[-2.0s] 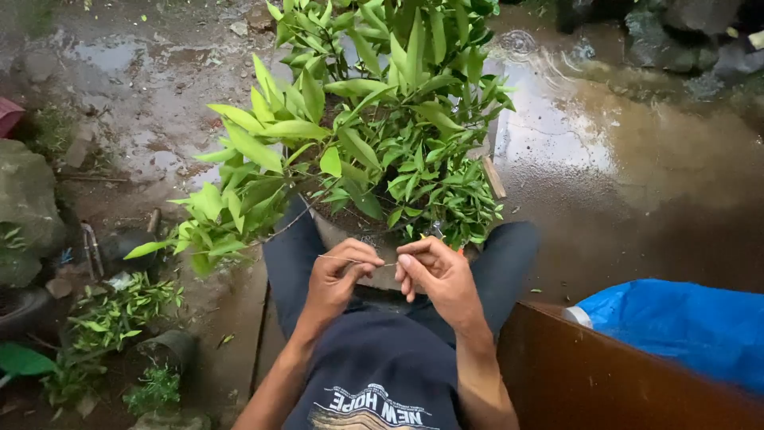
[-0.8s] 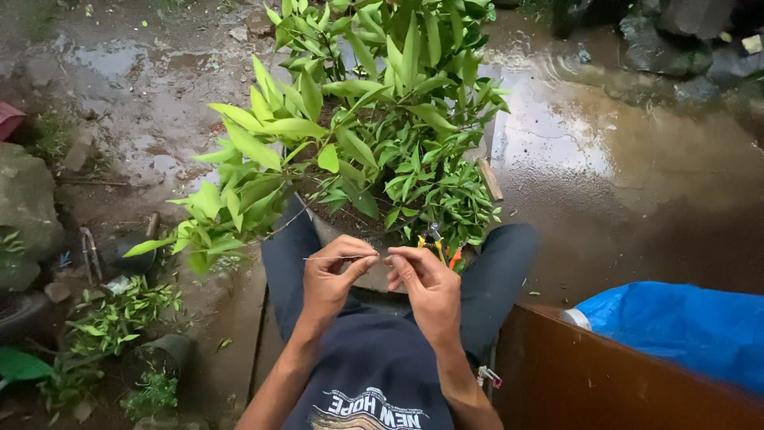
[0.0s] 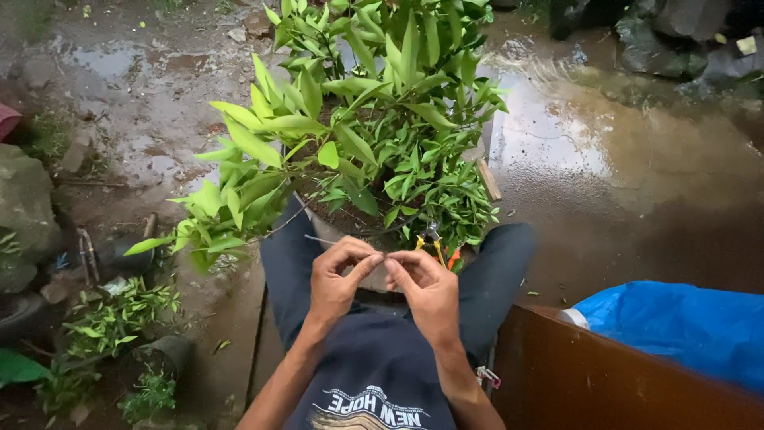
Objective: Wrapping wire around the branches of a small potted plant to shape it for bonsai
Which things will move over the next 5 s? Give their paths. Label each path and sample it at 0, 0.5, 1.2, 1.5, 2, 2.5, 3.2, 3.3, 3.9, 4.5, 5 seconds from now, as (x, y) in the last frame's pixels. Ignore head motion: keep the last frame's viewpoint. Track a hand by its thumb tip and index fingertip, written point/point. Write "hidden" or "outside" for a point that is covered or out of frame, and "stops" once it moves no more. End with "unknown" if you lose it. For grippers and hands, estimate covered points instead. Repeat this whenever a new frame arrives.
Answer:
thin silver wire: (353, 248) (351, 259) (361, 261) (359, 276) (363, 289) (369, 296) (357, 279) (360, 281) (361, 271) stops
left hand: (379, 258)/(379, 258) (373, 260)/(370, 273) (385, 268)/(382, 264) (384, 269)/(386, 266) (388, 268)/(379, 268) (393, 278)/(390, 271) (387, 269)/(385, 268) (387, 268)/(387, 268) (379, 268)/(376, 268) (393, 264)/(393, 259) (384, 255)/(384, 252)
right hand: (389, 265)/(389, 257) (386, 258)/(386, 253) (398, 257)/(396, 256) (396, 267)/(395, 269) (403, 268)/(396, 270) (409, 264)/(405, 264) (396, 267)/(394, 265) (398, 264)/(396, 264) (411, 261)/(403, 262) (408, 256)/(399, 259) (405, 253)/(397, 239)

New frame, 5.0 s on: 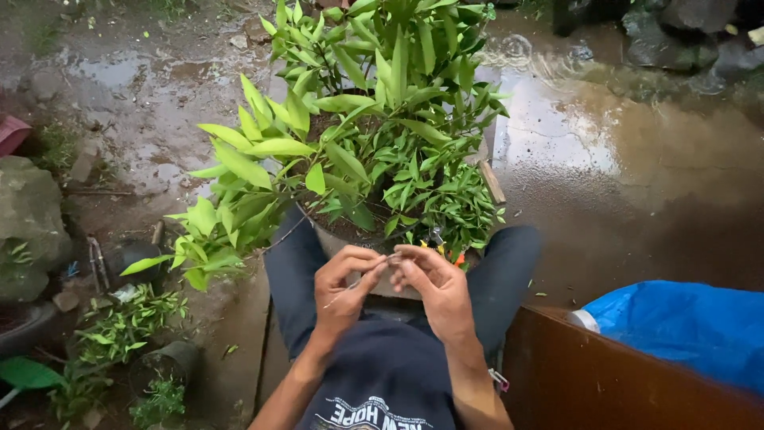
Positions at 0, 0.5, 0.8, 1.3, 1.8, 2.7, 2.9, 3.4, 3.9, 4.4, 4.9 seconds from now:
thin silver wire: (359, 281) (361, 282) (355, 277) (353, 268) (354, 281) (352, 299) (351, 298) (361, 307) (359, 303) (352, 278) (352, 280)
left hand: (384, 265)/(384, 262) (387, 268)/(384, 269) (385, 267)/(381, 273) (379, 268)/(377, 262) (381, 272)/(385, 268) (382, 272)/(376, 279) (383, 272)/(381, 275) (387, 274)/(381, 281) (384, 270)/(377, 279) stops
right hand: (405, 262)/(397, 248) (398, 256)/(393, 250) (398, 261)/(397, 259) (398, 269)/(394, 266) (403, 271)/(397, 265) (395, 274)/(395, 282) (398, 273)/(400, 283) (398, 271)/(403, 286) (396, 272)/(402, 289) (394, 280)/(389, 273) (395, 267)/(390, 265)

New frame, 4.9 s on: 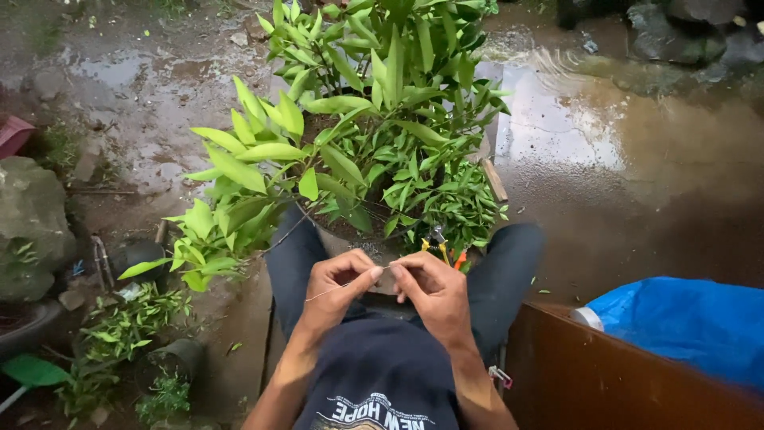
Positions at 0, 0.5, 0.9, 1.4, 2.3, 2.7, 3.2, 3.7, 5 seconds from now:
thin silver wire: (352, 281) (352, 274) (355, 280) (352, 263) (354, 267) (358, 267) (356, 273) (352, 287) (363, 274)
left hand: (381, 273)/(376, 286) (382, 264)/(377, 277) (389, 263)/(393, 258) (383, 263)/(390, 266) (391, 271)/(397, 273) (396, 272)/(402, 275) (392, 280)/(393, 273) (386, 277)/(386, 274) (389, 273)/(388, 268)
right hand: (395, 268)/(390, 266) (403, 263)/(394, 257) (400, 267)/(396, 260) (405, 260)/(398, 257) (404, 260)/(398, 263) (402, 256)/(398, 264) (402, 260)/(397, 265) (407, 262)/(399, 264) (406, 267)/(405, 256)

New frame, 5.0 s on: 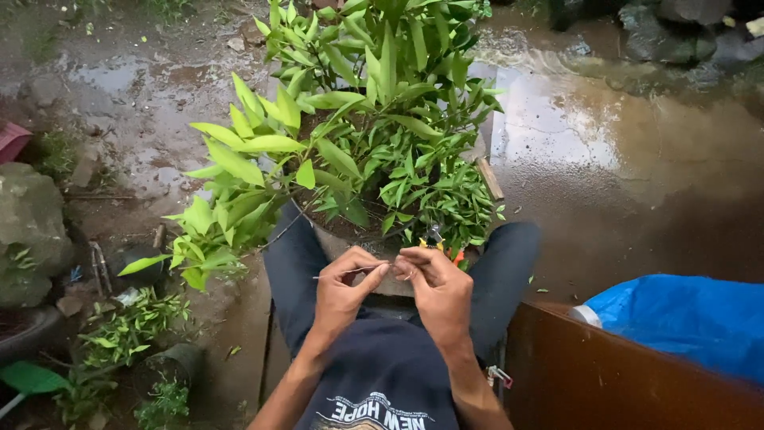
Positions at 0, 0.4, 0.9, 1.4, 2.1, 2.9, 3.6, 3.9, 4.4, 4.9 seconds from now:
thin silver wire: (361, 270) (356, 261) (364, 258) (367, 256) (358, 247) (351, 264) (338, 264) (339, 260) (343, 251) (334, 249)
left hand: (386, 269)/(386, 264) (376, 264)/(377, 264) (371, 262)/(369, 259) (368, 259)/(368, 259) (384, 267)/(385, 271) (379, 261)/(382, 254) (373, 259)/(380, 261) (374, 260)/(379, 261) (368, 262)/(370, 259) (369, 264)/(365, 274)
right hand: (403, 263)/(402, 251) (408, 258)/(401, 252) (411, 259)/(411, 254) (412, 255)/(407, 251) (408, 261)/(394, 254) (389, 266)/(384, 262) (392, 266)/(385, 266) (391, 266)/(383, 266) (386, 270)/(374, 270) (385, 271)/(373, 270)

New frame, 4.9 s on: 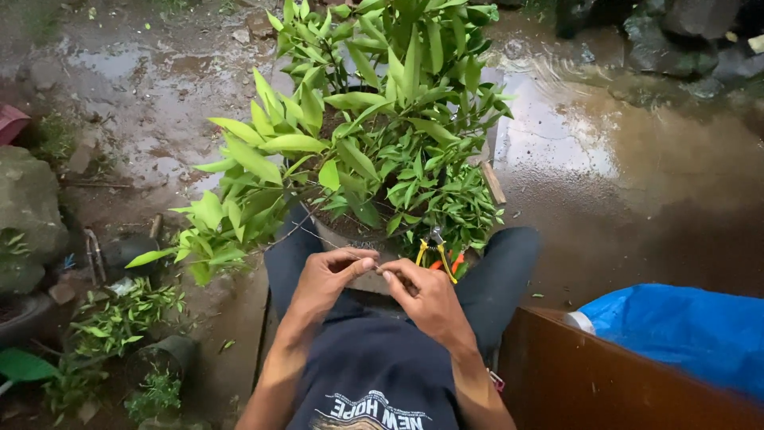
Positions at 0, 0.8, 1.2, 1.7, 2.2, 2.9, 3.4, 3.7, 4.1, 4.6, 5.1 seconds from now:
left hand: (374, 265)/(369, 274) (370, 260)/(374, 253) (371, 271)/(370, 266) (372, 265)/(369, 263) (368, 262)/(370, 270) (363, 262)/(360, 275) (358, 256)/(356, 265) (374, 268)/(373, 265) (370, 263)/(374, 264) (340, 247)/(350, 246) (351, 251)/(358, 246)

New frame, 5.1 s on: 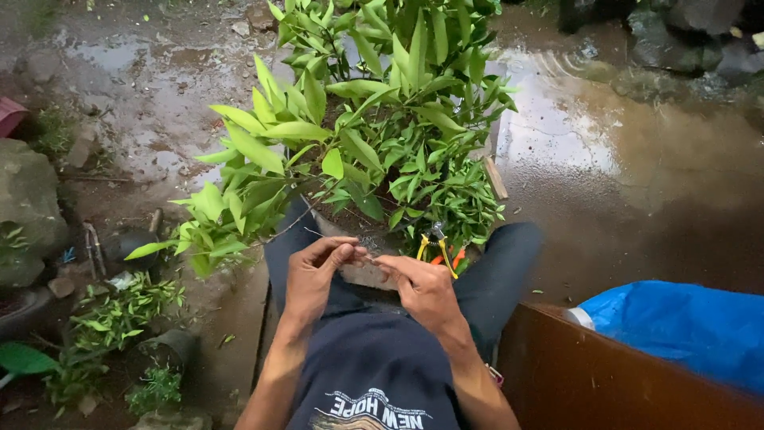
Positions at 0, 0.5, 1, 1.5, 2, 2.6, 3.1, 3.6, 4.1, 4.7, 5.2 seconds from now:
left hand: (351, 246)/(358, 241) (343, 239)/(350, 237) (317, 228)/(328, 225) (352, 244)/(353, 238) (364, 258)/(364, 254) (356, 252)/(357, 244) (337, 243)/(343, 237) (338, 242)/(347, 236) (314, 229)/(335, 234) (375, 254)/(379, 251) (372, 253)/(376, 248)
right hand: (388, 267)/(376, 263) (384, 273)/(372, 272) (385, 270)/(373, 268) (397, 255)/(382, 251) (395, 265)/(380, 261) (394, 270)/(383, 263) (410, 267)/(388, 257) (416, 261)/(393, 255) (412, 261)/(394, 252) (403, 250)/(395, 242) (395, 254)/(389, 245)

